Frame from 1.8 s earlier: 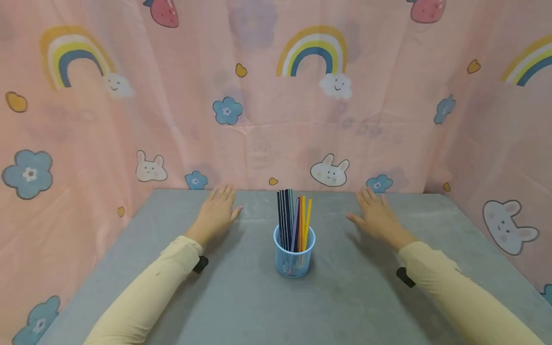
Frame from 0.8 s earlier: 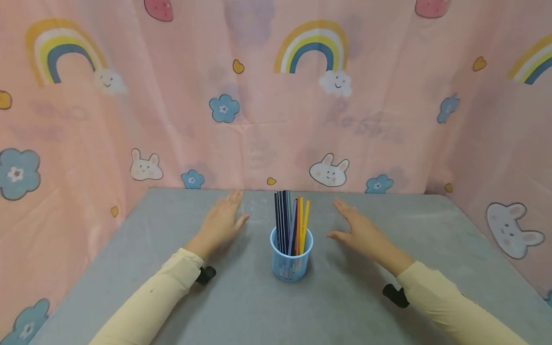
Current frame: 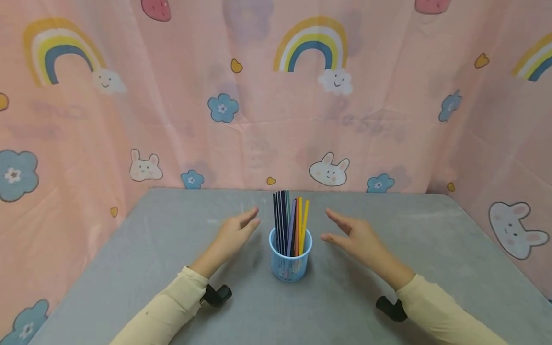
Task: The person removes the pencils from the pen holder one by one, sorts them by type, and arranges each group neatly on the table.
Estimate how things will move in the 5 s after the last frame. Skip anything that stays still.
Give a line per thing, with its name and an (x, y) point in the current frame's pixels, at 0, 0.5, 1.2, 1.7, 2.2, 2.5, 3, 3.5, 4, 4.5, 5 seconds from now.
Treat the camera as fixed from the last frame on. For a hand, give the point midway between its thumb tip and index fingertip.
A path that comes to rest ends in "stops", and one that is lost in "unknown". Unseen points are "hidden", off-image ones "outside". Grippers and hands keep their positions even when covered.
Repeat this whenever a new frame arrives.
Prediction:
yellow pencil with blue eraser: (304, 235) (304, 235) (304, 235) (304, 235) (304, 234) (303, 234) (304, 230) (310, 216) (318, 198) (331, 195) (332, 216)
left hand: (267, 213) (274, 219) (281, 225) stops
right hand: (330, 223) (326, 226) (320, 222) (315, 219) (311, 214) (309, 215) (312, 208) (319, 191) (329, 176) (339, 172) (339, 191)

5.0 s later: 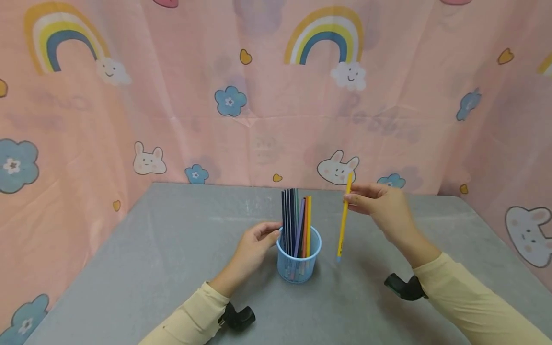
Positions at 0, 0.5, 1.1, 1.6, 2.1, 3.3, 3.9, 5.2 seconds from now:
yellow pencil with blue eraser: (344, 218) (341, 243) (336, 254) (333, 259) stops
right hand: (351, 192) (345, 215) (339, 229) (337, 235) (336, 239) (334, 217) (328, 214) (315, 211)

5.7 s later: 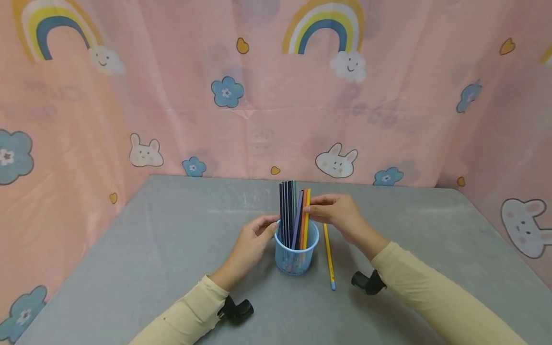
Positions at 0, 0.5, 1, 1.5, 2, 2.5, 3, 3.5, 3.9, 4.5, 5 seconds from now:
yellow pencil with blue eraser: (306, 224) (314, 212) (325, 202) (341, 196) (345, 214) (347, 233) (347, 246) (343, 251) stops
right hand: (313, 204) (323, 188) (335, 174) (350, 169) (352, 187) (352, 207) (350, 219) (345, 225) (343, 226) (342, 230) (346, 222)

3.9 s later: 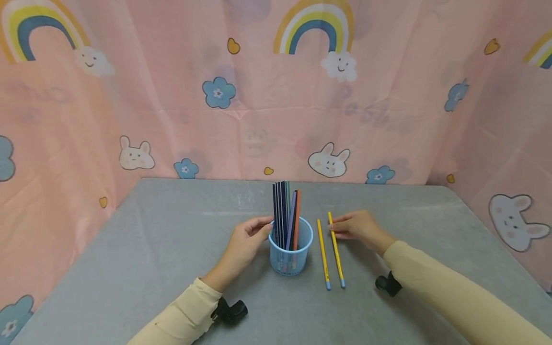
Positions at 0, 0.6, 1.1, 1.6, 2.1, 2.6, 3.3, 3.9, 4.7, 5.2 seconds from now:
orange pencil with yellow eraser: (297, 226) (297, 226) (297, 226) (297, 226) (297, 226) (297, 226) (297, 226) (297, 227) (304, 217) (308, 212)
right hand: (337, 225) (336, 229) (339, 222) (325, 209) (316, 205) (311, 204) (308, 207) (305, 203) (312, 187) (317, 183)

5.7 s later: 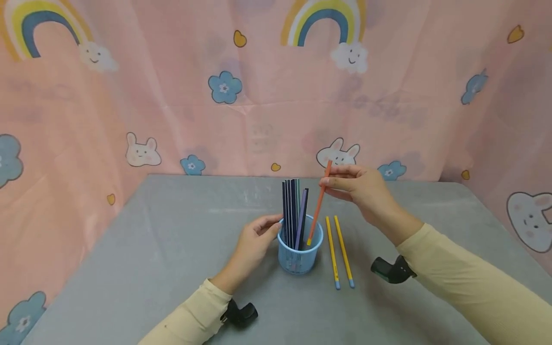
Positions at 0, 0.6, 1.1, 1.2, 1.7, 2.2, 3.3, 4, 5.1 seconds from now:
orange pencil with yellow eraser: (320, 203) (324, 195) (332, 193) (336, 194) (352, 225) (358, 240) (353, 250) stops
right hand: (328, 176) (334, 164) (339, 161) (344, 161) (353, 191) (358, 210) (352, 225) (349, 210) (314, 204)

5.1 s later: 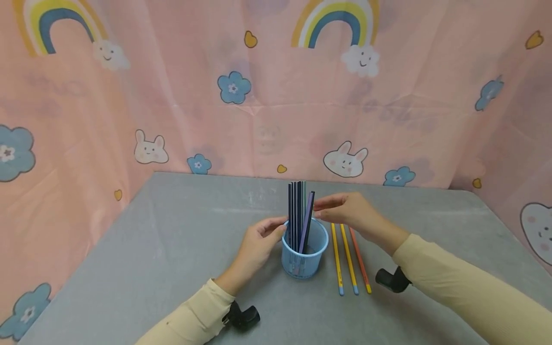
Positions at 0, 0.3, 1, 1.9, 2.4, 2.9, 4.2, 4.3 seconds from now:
black pencil with gold end: (308, 227) (308, 227) (309, 228) (332, 196) (351, 187) (371, 200) (372, 248) (372, 250)
right hand: (320, 207) (319, 206) (319, 205) (344, 169) (365, 158) (379, 166) (370, 217) (370, 220)

